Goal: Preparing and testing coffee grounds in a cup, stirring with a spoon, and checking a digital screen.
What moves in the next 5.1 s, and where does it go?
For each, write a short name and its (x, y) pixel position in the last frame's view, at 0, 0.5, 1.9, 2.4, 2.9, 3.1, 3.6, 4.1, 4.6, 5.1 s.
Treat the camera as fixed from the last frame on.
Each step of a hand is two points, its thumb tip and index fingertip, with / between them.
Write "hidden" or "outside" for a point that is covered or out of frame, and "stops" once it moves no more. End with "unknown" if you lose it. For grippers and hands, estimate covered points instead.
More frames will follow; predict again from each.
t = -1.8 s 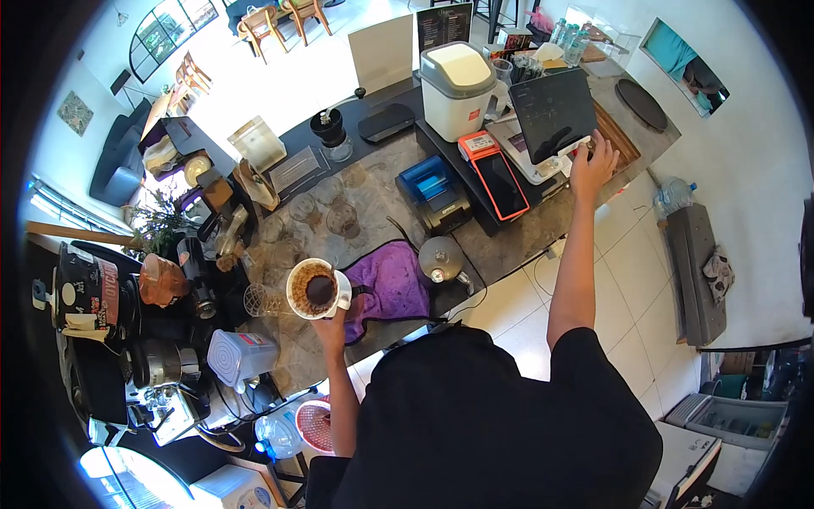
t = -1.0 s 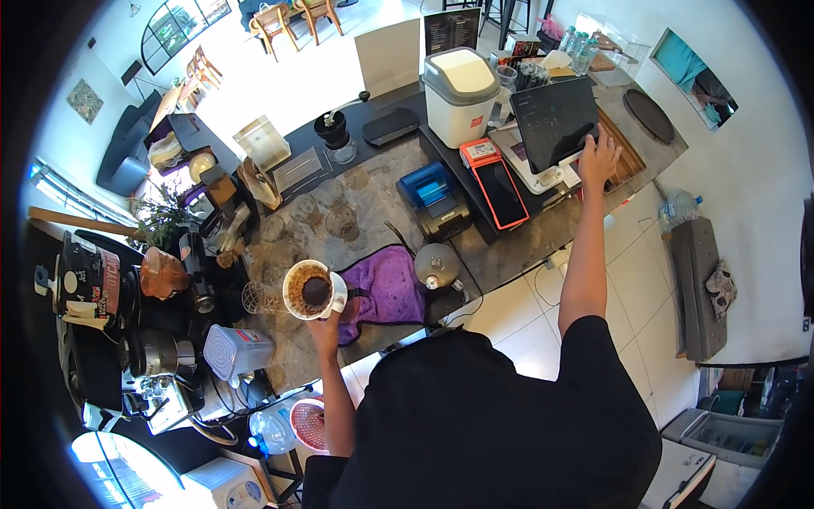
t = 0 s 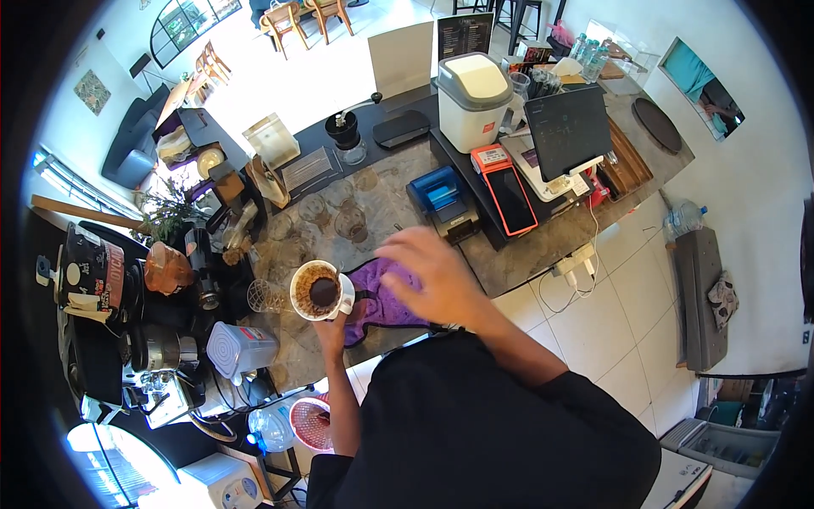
white coffee dripper with filter and grounds: (318, 290) (316, 286) (318, 287) (319, 288) (319, 288) (319, 288) (318, 290) (319, 289) (320, 290) (335, 282)
left hand: (348, 301)/(328, 289) (345, 301)/(324, 288) (348, 300)/(325, 287) (348, 300)/(326, 287) (347, 301)/(323, 288) (347, 301)/(324, 289) (348, 302)/(325, 288) (348, 302)/(326, 289) (348, 302)/(328, 290) (357, 297)/(345, 285)
right hand: (395, 276)/(389, 249) (337, 301)/(334, 269) (557, 181)/(557, 163) (554, 167)/(558, 144) (599, 149)/(605, 131) (601, 139)/(609, 123) (598, 129)/(609, 115) (603, 127)/(614, 115) (536, 180)/(538, 171) (352, 295)/(358, 268)

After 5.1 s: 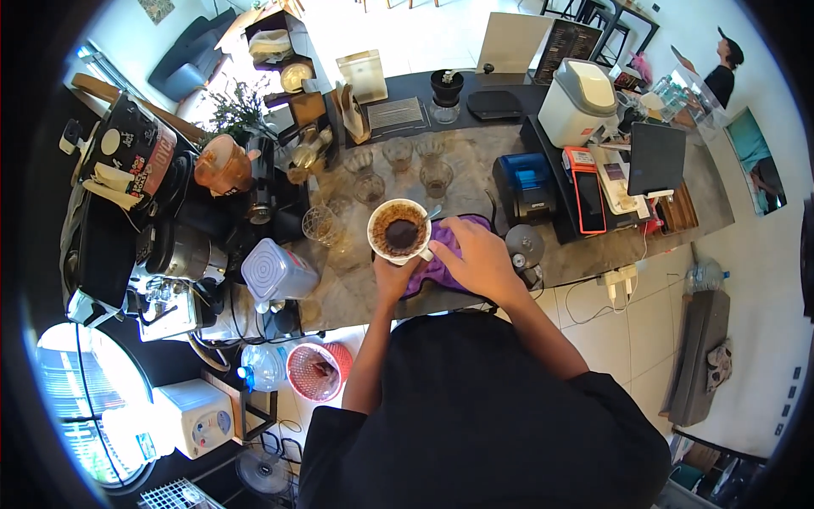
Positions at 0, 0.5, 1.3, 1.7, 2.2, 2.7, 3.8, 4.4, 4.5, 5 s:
metal spoon: (432, 214) (429, 222) (412, 229) (412, 231) (415, 228) (416, 230) (428, 233) stops
right hand: (434, 246)/(445, 222) (422, 215)/(431, 215) (414, 218)/(419, 222) (412, 217)/(418, 222) (413, 214)/(419, 220) (413, 216)/(422, 222) (491, 197)/(502, 177) (663, 204)/(673, 198) (658, 204)/(666, 194) (657, 195)/(663, 192)

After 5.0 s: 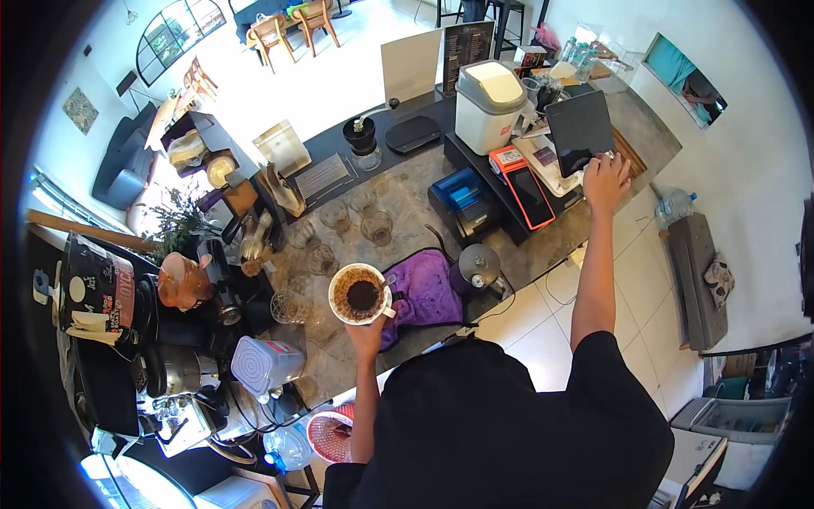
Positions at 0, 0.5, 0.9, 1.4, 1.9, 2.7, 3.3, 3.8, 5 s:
right hand: (594, 160)/(599, 154) (593, 154)/(593, 147) (594, 158)/(595, 147) (597, 160)/(601, 151) (595, 164)/(592, 145) (594, 156)/(597, 137) (554, 137)/(566, 114) (545, 115)/(547, 96) (544, 118)/(545, 102)

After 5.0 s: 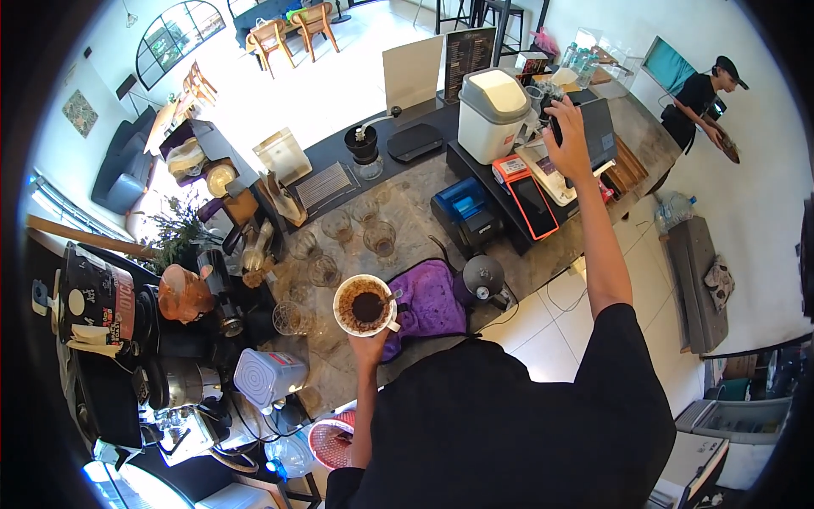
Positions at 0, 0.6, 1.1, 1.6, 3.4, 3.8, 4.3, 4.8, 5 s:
white coffee dripper with filter and grounds: (364, 305) (381, 299) (389, 299) (390, 296) (377, 319) (368, 320) (316, 305) (279, 307) (273, 309)
left hand: (390, 321)/(372, 306) (395, 320)/(381, 302) (398, 330)/(372, 295) (394, 341)/(370, 295) (376, 357)/(344, 321) (374, 356)/(345, 326) (370, 353)/(349, 334) stops
right hand: (548, 128)/(548, 112) (400, 295)/(403, 270) (400, 303)/(412, 302) (393, 291)/(402, 288) (389, 320)/(395, 320) (389, 336)/(393, 350) (350, 312)/(356, 324) (313, 302)/(317, 313) (335, 290)/(340, 292)

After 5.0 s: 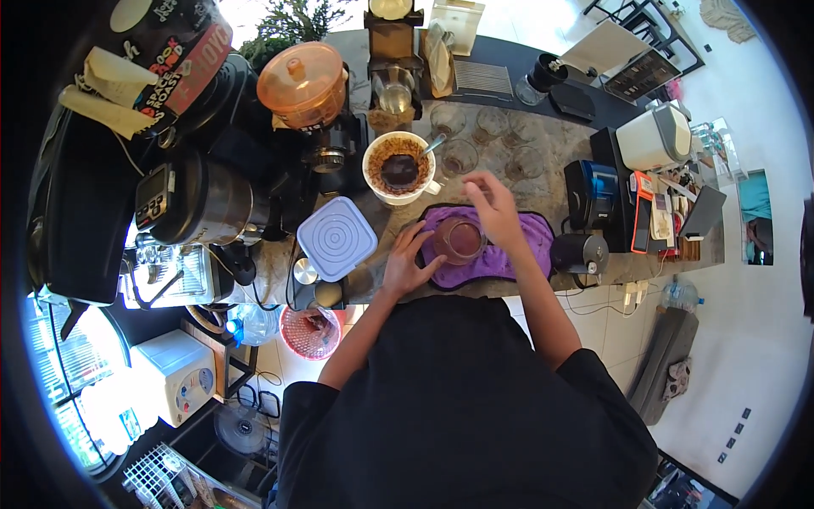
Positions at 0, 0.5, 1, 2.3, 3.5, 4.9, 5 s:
glass coffee server with black handle: (459, 241) (461, 244) (497, 229) (552, 195) (560, 188) (563, 180) (563, 180)
left hand: (444, 260)/(432, 232) (460, 266)/(448, 219) (460, 261)/(444, 217) (460, 259)/(446, 226) unknown
right hand: (468, 186)/(465, 188) (488, 238)/(489, 244) (534, 230)/(525, 246) (555, 165)/(567, 179) (550, 153)/(568, 156) stops

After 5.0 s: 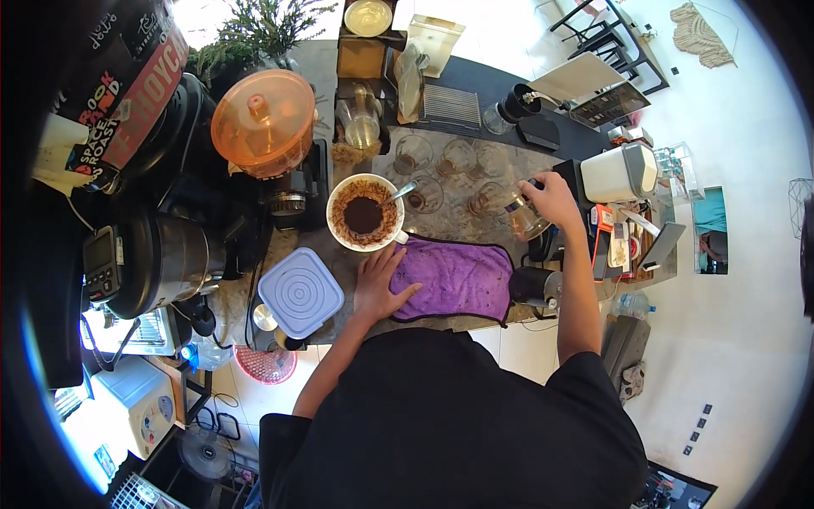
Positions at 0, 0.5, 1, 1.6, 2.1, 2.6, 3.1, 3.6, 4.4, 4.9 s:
white coffee dripper with filter and grounds: (365, 213) (365, 213) (365, 213) (365, 213) (365, 213) (365, 213) (365, 213) (360, 210) (420, 241) (427, 249)
glass coffee server with black handle: (527, 215) (509, 201) (478, 188) (463, 179) (456, 187) (469, 250) (432, 273) (459, 306) (459, 306) hidden
right hand: (520, 186)/(528, 188) (521, 198)/(524, 202) (465, 215)/(473, 209) (448, 224)/(452, 220) (454, 231)/(456, 229) (472, 262)/(473, 257) (438, 286)/(434, 283) (396, 234)/(387, 228) (457, 267)/(446, 272) (463, 280)/(454, 277)

